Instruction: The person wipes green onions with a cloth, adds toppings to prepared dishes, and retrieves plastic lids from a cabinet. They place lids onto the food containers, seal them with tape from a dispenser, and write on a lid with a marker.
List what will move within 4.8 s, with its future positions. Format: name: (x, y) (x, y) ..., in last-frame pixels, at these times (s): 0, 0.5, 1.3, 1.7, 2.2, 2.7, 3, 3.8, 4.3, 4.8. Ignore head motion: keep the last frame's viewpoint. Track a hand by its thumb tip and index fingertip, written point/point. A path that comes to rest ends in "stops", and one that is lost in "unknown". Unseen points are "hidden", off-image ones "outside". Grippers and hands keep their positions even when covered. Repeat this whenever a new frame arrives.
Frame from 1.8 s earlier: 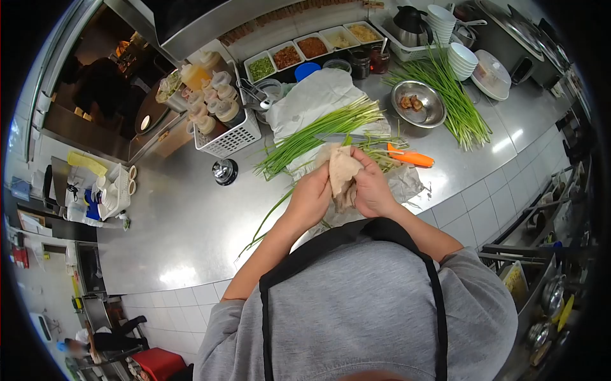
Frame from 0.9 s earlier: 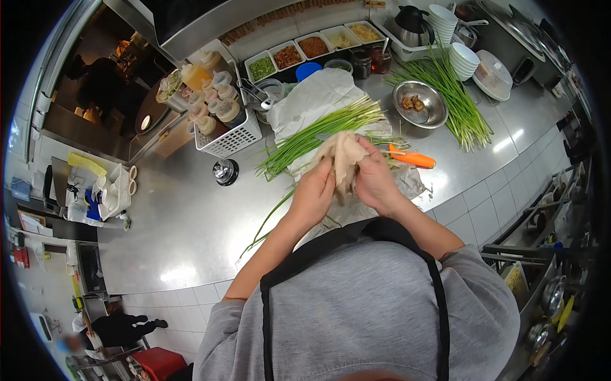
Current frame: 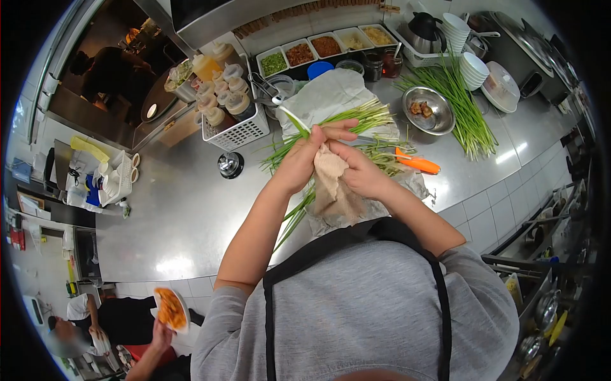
beige cloth: (333, 183) (348, 194) (370, 196) (370, 196) (370, 196) (371, 199) (367, 192) (361, 180) (362, 194) (351, 192)
loose green onion stalks: (310, 152) (309, 157) (316, 183) (323, 182) (299, 201) stops
left hand: (317, 125)/(353, 139) (265, 110)/(304, 118) (327, 106)/(354, 116) (360, 123)/(373, 135) (359, 191)/(356, 167) (361, 195)/(359, 184) (354, 195)/(354, 190) (266, 220)/(268, 212) (358, 205)/(350, 186) (325, 205)/(331, 188)
right hand: (332, 169)/(312, 149) (353, 193)/(335, 179) (350, 154)/(343, 143) (389, 165)/(386, 160) (466, 114)/(474, 100) (365, 199)/(368, 185) (372, 187)/(365, 181) (352, 144)/(357, 136) (365, 190)/(367, 182) (301, 82)/(296, 76)

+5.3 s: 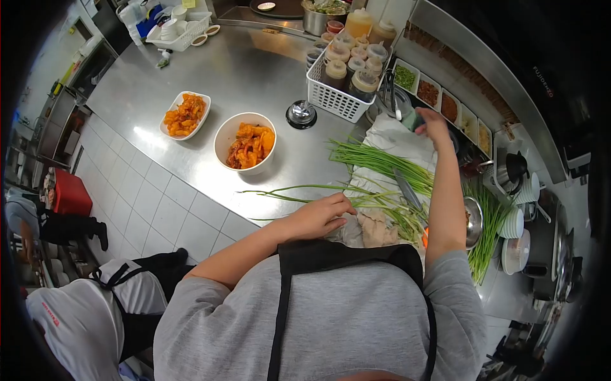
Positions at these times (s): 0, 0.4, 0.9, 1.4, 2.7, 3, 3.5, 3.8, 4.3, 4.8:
light green cloth: (412, 120) (417, 129) (428, 152) (323, 147) (288, 137) (258, 90) (215, 91) (217, 99) (217, 99) (217, 92)
square white dish of orange food: (185, 115) (185, 115) (185, 115) (185, 115) (185, 115) (185, 115) (194, 119) stops
left hand: (346, 223)/(354, 215) (357, 227)/(366, 219) (396, 179)/(390, 144) (270, 163)/(265, 137) (208, 127)/(208, 122) (186, 141)/(187, 140) (176, 143)/(179, 137) stops
right hand: (419, 114)/(415, 116) (405, 124)/(406, 125) (442, 147)/(450, 141) (324, 128)/(327, 119) (278, 125)/(268, 123) (263, 66)/(257, 59) (202, 76)/(196, 78) (195, 94)/(191, 99) (198, 95)/(191, 99) (215, 80)/(211, 84)

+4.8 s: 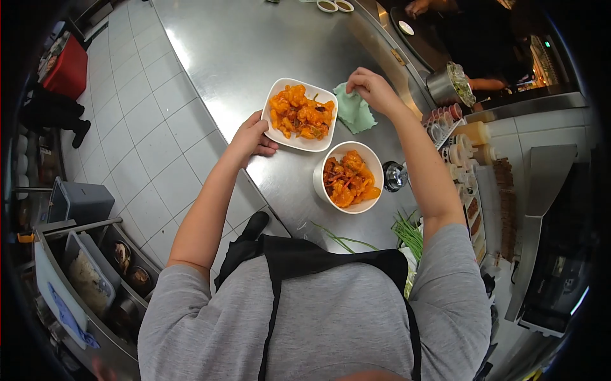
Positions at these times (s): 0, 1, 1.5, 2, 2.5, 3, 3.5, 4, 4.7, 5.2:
light green cloth: (354, 109) (357, 111) (366, 116) stops
square white dish of orange food: (300, 114) (301, 114) (308, 104) (439, 154) (483, 228) (478, 216) (478, 220) (478, 215) (481, 220) (465, 192)
small metal spoon: hidden hidden hidden hidden hidden hidden (500, 238) (478, 236) (508, 240) (504, 211)
left hand: (266, 126)/(271, 113) (266, 125)/(271, 114) (282, 112)/(282, 110) (435, 164)/(433, 153) (484, 225)/(478, 224) (479, 215)/(474, 214) (478, 217)/(472, 219) (477, 216)/(472, 214) (479, 221)/(475, 221) (460, 203)/(454, 198)
right hand: (358, 92)/(352, 92) (372, 99)/(362, 97) (427, 173)/(433, 149) (472, 243)/(475, 244) (478, 230)/(475, 231) (486, 243)/(483, 239) (501, 244)/(501, 238) (480, 237)/(477, 233) (512, 255)/(511, 249) (516, 229)/(513, 220)

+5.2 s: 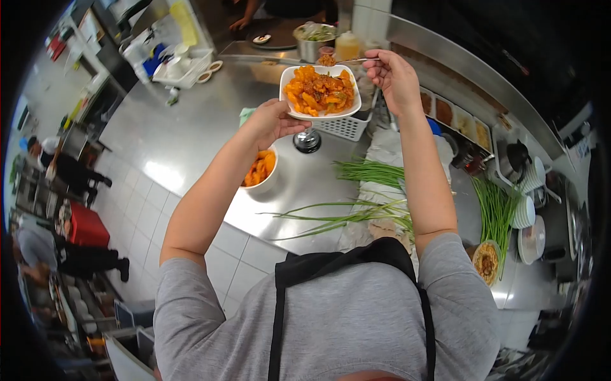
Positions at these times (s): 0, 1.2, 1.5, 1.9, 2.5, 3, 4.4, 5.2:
square white dish of orange food: (320, 91) (191, 158) (195, 150) (195, 135) (214, 113) (208, 121) (202, 142) (203, 109)
small metal spoon: (344, 61) (257, 157) (392, 91) hidden hidden hidden hidden hidden
left hand: (292, 103)/(300, 105) (185, 183)/(191, 178) (188, 178)/(193, 172) (188, 161)/(194, 156) (208, 127)/(211, 130) (204, 138)/(207, 139) (198, 163)/(199, 160) (199, 123)/(201, 121)
right hand: (384, 55)/(369, 54) (273, 163)/(268, 159) (419, 97)/(410, 93) (448, 114)/(449, 118) (436, 153)/(442, 142) (341, 121)/(340, 110) (260, 218)/(267, 222) (264, 219)/(270, 221)

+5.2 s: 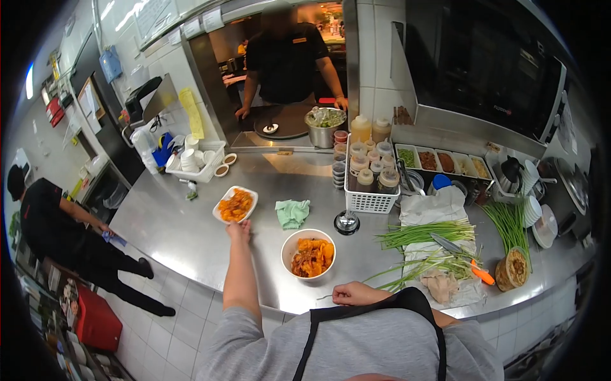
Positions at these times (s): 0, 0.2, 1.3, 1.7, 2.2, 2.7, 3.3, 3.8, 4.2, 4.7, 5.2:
square white dish of orange food: (235, 205) (214, 206) (187, 196) stops
round white paper tub of orange food: (308, 254) (308, 254) (308, 254) (309, 254) (230, 232) (208, 213) stops
clear plastic tub of noodle soup: (512, 270) (512, 270) (512, 270) (512, 270) (512, 270) (512, 270) (514, 269) (516, 265) (496, 253) (335, 274) (263, 262)
left hand: (232, 219)/(232, 217) (209, 216)/(215, 215) (241, 198)/(243, 193) (286, 255)/(282, 255) (212, 238)/(212, 239) (352, 219)/(351, 213) (509, 259)/(505, 259) (508, 259)/(505, 261) (484, 256)/(481, 258) (306, 280)/(306, 281) (237, 269)/(238, 272)
right hand: (334, 301)/(338, 301) (336, 299)/(339, 300) (338, 296)/(340, 297) (360, 274)/(362, 272) (486, 256)/(486, 256) (539, 269)/(539, 268) (530, 268)/(528, 272) (533, 259)/(532, 264) (516, 240)/(516, 246) (362, 257)/(365, 262) (279, 242)/(282, 246)

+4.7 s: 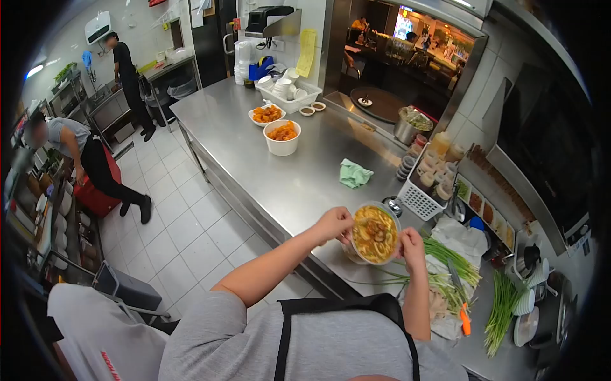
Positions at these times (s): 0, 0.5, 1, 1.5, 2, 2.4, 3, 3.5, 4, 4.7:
light green cloth: (354, 173) (354, 173) (354, 173) (326, 164) (257, 143) (286, 160) stops
round white paper tub of orange food: (282, 136) (282, 136) (282, 136) (282, 136) (282, 136) (282, 136) (236, 123) (239, 104) stops
clear plastic tub of noodle soup: (373, 234) (314, 197) (264, 165) (226, 130) (224, 115) (223, 115) (227, 97) stops
white plate with bamboo dumpling steamer: hidden hidden hidden hidden hidden (168, 85) (168, 85) (168, 85) (184, 96) (199, 103)
left hand: (353, 222)/(351, 224) (290, 189)/(289, 192) (241, 155)/(241, 158) (207, 124)/(207, 128) (211, 115)/(211, 118) (209, 114)/(210, 116) (217, 98)/(219, 100) (186, 119)/(188, 121) (187, 121)/(187, 122) (200, 142)/(200, 142)
right hand: (401, 232)/(401, 238) (338, 186)/(339, 191) (325, 158)/(331, 155) (323, 170)/(325, 163) (264, 146)/(264, 140) (297, 133)/(302, 136) (239, 125)/(243, 122) (231, 116)/(234, 114) (233, 155)/(234, 154) (308, 168)/(320, 170)

